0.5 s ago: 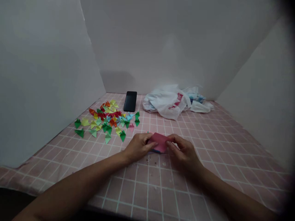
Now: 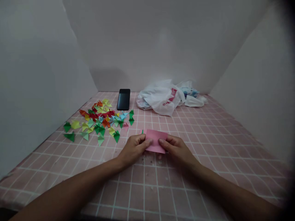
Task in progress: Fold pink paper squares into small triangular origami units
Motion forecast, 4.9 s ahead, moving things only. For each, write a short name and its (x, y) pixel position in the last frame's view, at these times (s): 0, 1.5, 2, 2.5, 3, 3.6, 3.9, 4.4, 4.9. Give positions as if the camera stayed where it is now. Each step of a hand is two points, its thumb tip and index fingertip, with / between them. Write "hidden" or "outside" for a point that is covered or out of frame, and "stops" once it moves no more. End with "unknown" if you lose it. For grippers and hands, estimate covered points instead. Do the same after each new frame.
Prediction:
left hand: (154, 140)/(150, 148) (148, 139)/(149, 145) (152, 140)/(150, 143) (148, 139)/(149, 140) (146, 139)/(147, 140) (153, 139)/(151, 137) (154, 140)/(151, 141) (148, 136)/(152, 132) (156, 143)/(154, 140)
right hand: (157, 140)/(155, 145) (166, 143)/(164, 145) (160, 141)/(158, 142) (161, 142)/(160, 141) (163, 143)/(163, 146) (160, 140)/(158, 137) (158, 143)/(156, 140) (161, 138)/(157, 132) (157, 144)/(156, 145)

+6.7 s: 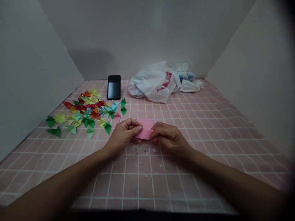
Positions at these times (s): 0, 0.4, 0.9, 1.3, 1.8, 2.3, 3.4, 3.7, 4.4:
pink paper square: (145, 134) (147, 137) (150, 132) (149, 131) (148, 134) (148, 138) (150, 125) (149, 127) (148, 129)
left hand: (144, 128)/(141, 128) (142, 129)/(142, 127) (149, 132)/(145, 130) (147, 130)/(144, 135) (146, 132)/(143, 138) (146, 135)/(144, 139) (144, 129)/(139, 127) (141, 126)/(139, 128) (140, 126)/(139, 129)
right hand: (157, 137)/(153, 144) (153, 129)/(152, 134) (153, 127)/(154, 134) (152, 127)/(153, 133) (151, 131)/(151, 128) (150, 132)/(152, 131) (157, 123)/(160, 125) (155, 126)/(158, 127) (155, 126)/(155, 130)

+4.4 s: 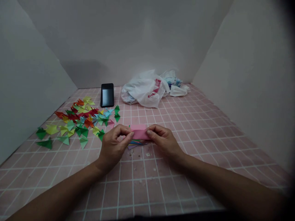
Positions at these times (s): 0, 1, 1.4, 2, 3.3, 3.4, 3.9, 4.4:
pink paper square: (140, 134) (140, 135) (140, 137) (141, 143) (140, 140) (141, 139) (139, 136) (136, 137)
left hand: (132, 133)/(131, 136) (133, 133)/(130, 135) (136, 135)/(137, 129) (139, 140)/(135, 148) (139, 138)/(136, 146) (140, 138)/(135, 147) (138, 137)/(134, 146) (138, 134)/(135, 140)
right hand: (146, 131)/(147, 135) (145, 133)/(148, 137) (145, 134)/(147, 138) (143, 135)/(147, 142) (140, 137)/(144, 147) (141, 136)/(145, 145) (139, 138)/(143, 148) (137, 142)/(145, 152)

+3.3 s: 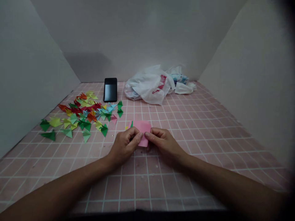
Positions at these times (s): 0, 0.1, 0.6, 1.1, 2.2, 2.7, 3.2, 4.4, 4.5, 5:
pink paper square: (144, 136) (144, 135) (143, 132) (139, 133) (141, 132) (144, 132) (144, 133) (141, 140) stops
left hand: (142, 134)/(139, 142) (143, 134)/(138, 143) (141, 133)/(137, 142) (142, 130)/(138, 136) (138, 127)/(139, 134) (142, 134)/(138, 137) (143, 132)/(138, 138) (142, 135)/(139, 133) (141, 136)/(139, 133) (143, 133)/(139, 131)
right hand: (143, 133)/(147, 143) (145, 132)/(148, 141) (143, 134)/(146, 144) (140, 138)/(148, 148) (146, 130)/(149, 134) (149, 126)/(151, 131) (144, 132)/(148, 138) (149, 134)/(148, 133) (149, 135)/(147, 134) (148, 137)/(146, 135)

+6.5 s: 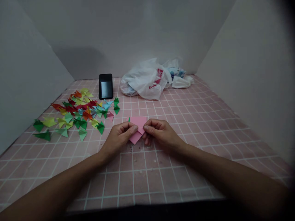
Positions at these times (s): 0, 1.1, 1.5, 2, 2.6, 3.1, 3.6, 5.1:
right hand: (142, 127)/(145, 132) (144, 131)/(142, 126) (144, 131)/(140, 128) (143, 127)/(140, 126) (145, 131)/(140, 128) (148, 132)/(139, 134) (148, 132)/(140, 135) (141, 129)/(145, 135)

